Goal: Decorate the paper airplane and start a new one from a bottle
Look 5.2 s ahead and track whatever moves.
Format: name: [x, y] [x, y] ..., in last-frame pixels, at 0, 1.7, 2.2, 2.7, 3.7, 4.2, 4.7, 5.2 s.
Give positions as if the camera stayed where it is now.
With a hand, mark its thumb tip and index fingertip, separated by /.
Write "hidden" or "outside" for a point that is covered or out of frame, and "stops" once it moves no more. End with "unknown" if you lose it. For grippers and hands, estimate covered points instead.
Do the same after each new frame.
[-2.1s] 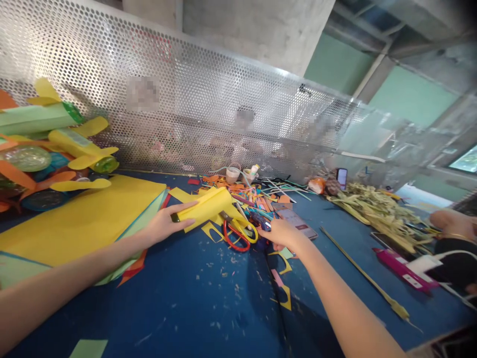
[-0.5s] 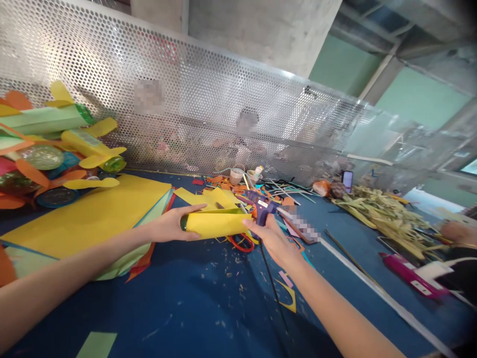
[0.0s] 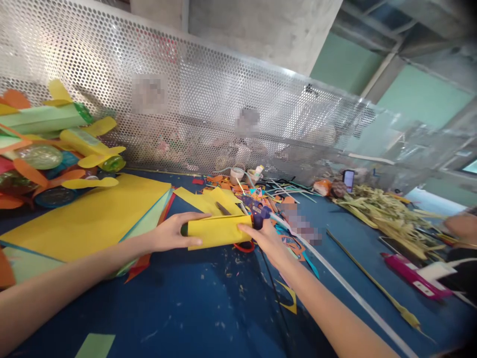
dark blue hot glue gun: [256, 212] hidden [248, 240] [228, 243] [245, 238] [230, 242] [228, 241] [218, 241]
left hand: [202, 241]/[212, 215] [201, 225]/[211, 222] [200, 225]/[212, 221] [200, 225]/[212, 223] [200, 226]/[212, 222] [197, 227]/[211, 221] [198, 233]/[211, 221] [197, 234]/[210, 222]

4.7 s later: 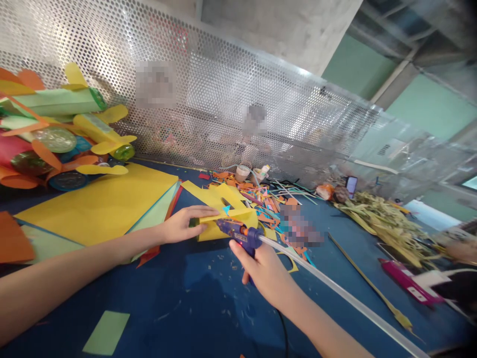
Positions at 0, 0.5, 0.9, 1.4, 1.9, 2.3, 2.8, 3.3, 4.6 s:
dark blue hot glue gun: [241, 235] [232, 234] [288, 231] [286, 241] [291, 242] stops
left hand: [208, 226]/[220, 215] [207, 226]/[219, 216] [206, 225]/[219, 214] [208, 224]/[221, 214] [208, 222]/[220, 213] [209, 222]/[222, 214] [208, 222]/[222, 217] [203, 229]/[219, 225] [208, 235]/[209, 216]
right hand: [232, 242]/[230, 245] [225, 240]/[219, 240] [277, 231]/[275, 247] [279, 233]/[290, 257] [254, 215]/[250, 196] [254, 215]/[247, 206] [255, 217]/[249, 213] [255, 217]/[249, 217] [252, 224]/[244, 213]

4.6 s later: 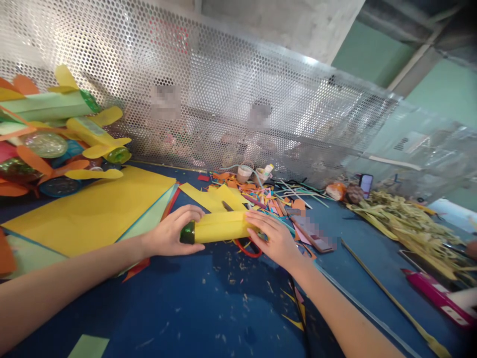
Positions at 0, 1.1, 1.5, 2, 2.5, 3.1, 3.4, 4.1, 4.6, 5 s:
green bottle wrapped in yellow paper: [220, 227] [215, 221] [222, 235] [228, 222] [225, 239] [232, 243] [243, 232] [213, 185] [190, 178] [179, 180]
red-handled scissors: [249, 249] [249, 249] [249, 249] [249, 249] [249, 249] [249, 249] [249, 249] [243, 239] [247, 232] [257, 217]
yellow-handled scissors: [262, 240] [262, 240] [262, 240] [262, 240] hidden hidden hidden [251, 233] [252, 224] [261, 211]
left hand: [202, 245]/[202, 223] [219, 189]/[227, 200] [240, 217]/[234, 203] [226, 198]/[229, 192] [232, 213]/[240, 212] [234, 218]/[247, 233] [247, 251]/[237, 206] [223, 203]/[209, 183] [193, 188]/[183, 167] [182, 185]/[177, 170]
right hand: [251, 232]/[242, 220] [240, 242]/[223, 231] [230, 272]/[225, 233] [236, 248]/[237, 222] [254, 238]/[245, 222] [257, 226]/[252, 219] [266, 218]/[261, 208] [245, 239]/[242, 231] [252, 233]/[252, 221] [264, 218]/[263, 208]

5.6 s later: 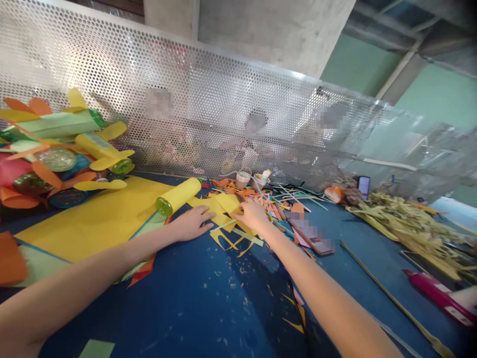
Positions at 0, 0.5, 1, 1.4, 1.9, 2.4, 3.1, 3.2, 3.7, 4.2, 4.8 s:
long yellow paper strip: [230, 205] [233, 212] [220, 253] [231, 271] [242, 312] stops
white pen: hidden hidden hidden hidden [254, 230] [246, 237] [250, 263] [248, 263] [253, 249] [252, 244] [245, 253]
left hand: [213, 224]/[216, 214] [214, 209]/[217, 211] [219, 232]/[216, 218] [221, 253]/[216, 214] [226, 265]/[229, 266] [222, 245]/[225, 227] [232, 269]/[230, 273] [231, 267]/[228, 273] [229, 260]/[225, 252] [232, 305]/[239, 292] [235, 313]/[240, 286]
right hand: [235, 214]/[238, 210] [239, 207]/[244, 203] [230, 257]/[223, 254] [262, 273]/[266, 274] [263, 234]/[255, 230] [264, 224]/[252, 233] [234, 264]/[239, 263] [237, 257]/[241, 263] [254, 238]/[251, 247] [242, 238]/[248, 245] [234, 247]/[241, 254]

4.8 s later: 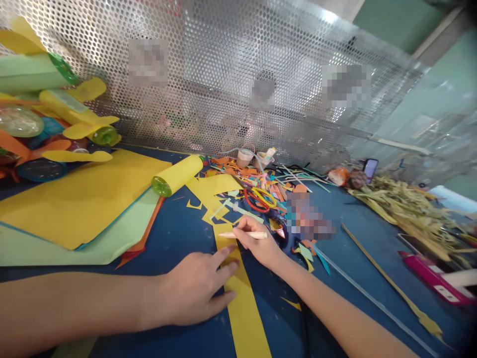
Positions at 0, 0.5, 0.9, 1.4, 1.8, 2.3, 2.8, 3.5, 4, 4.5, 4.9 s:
white pen: [245, 235] [243, 236] [243, 234] [246, 232] [251, 233] [256, 234] [260, 225] [246, 240] [244, 241] [246, 238] [250, 236]
right hand: [233, 229]/[241, 235] [232, 231]/[239, 237] [230, 230]/[238, 236] [236, 226]/[243, 233] [241, 225]/[250, 234] [246, 227]/[256, 235] [252, 214]/[254, 223] [233, 236]/[240, 241] [232, 237]/[237, 242] [234, 233]/[239, 238] [238, 229]/[247, 237]

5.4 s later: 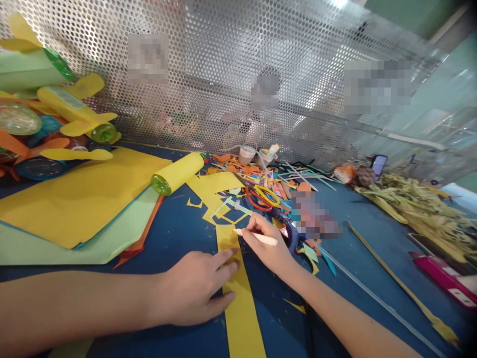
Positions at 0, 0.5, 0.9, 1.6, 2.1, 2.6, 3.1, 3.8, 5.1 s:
long yellow paper strip: [239, 292] [239, 292] [239, 292] [239, 292] [239, 292] [251, 281] [217, 280] [240, 292] [240, 292]
white pen: [256, 237] [259, 237] [259, 239] [260, 239] [266, 234] [267, 228] [273, 223] [251, 232] [245, 234]
left hand: [233, 295]/[243, 269] [233, 295]/[241, 268] [232, 295]/[240, 268] [232, 294]/[241, 268] [233, 294]/[240, 269] [231, 287]/[238, 269] [237, 315]/[215, 292] [234, 295]/[234, 261] [233, 294]/[234, 258]
right hand: [244, 230]/[253, 236] [245, 231]/[256, 236] [246, 233]/[256, 237] [248, 235]/[258, 239] [255, 225]/[264, 233] [255, 217]/[253, 220] [262, 212]/[262, 212] [239, 226]/[245, 233] [232, 229]/[236, 233]

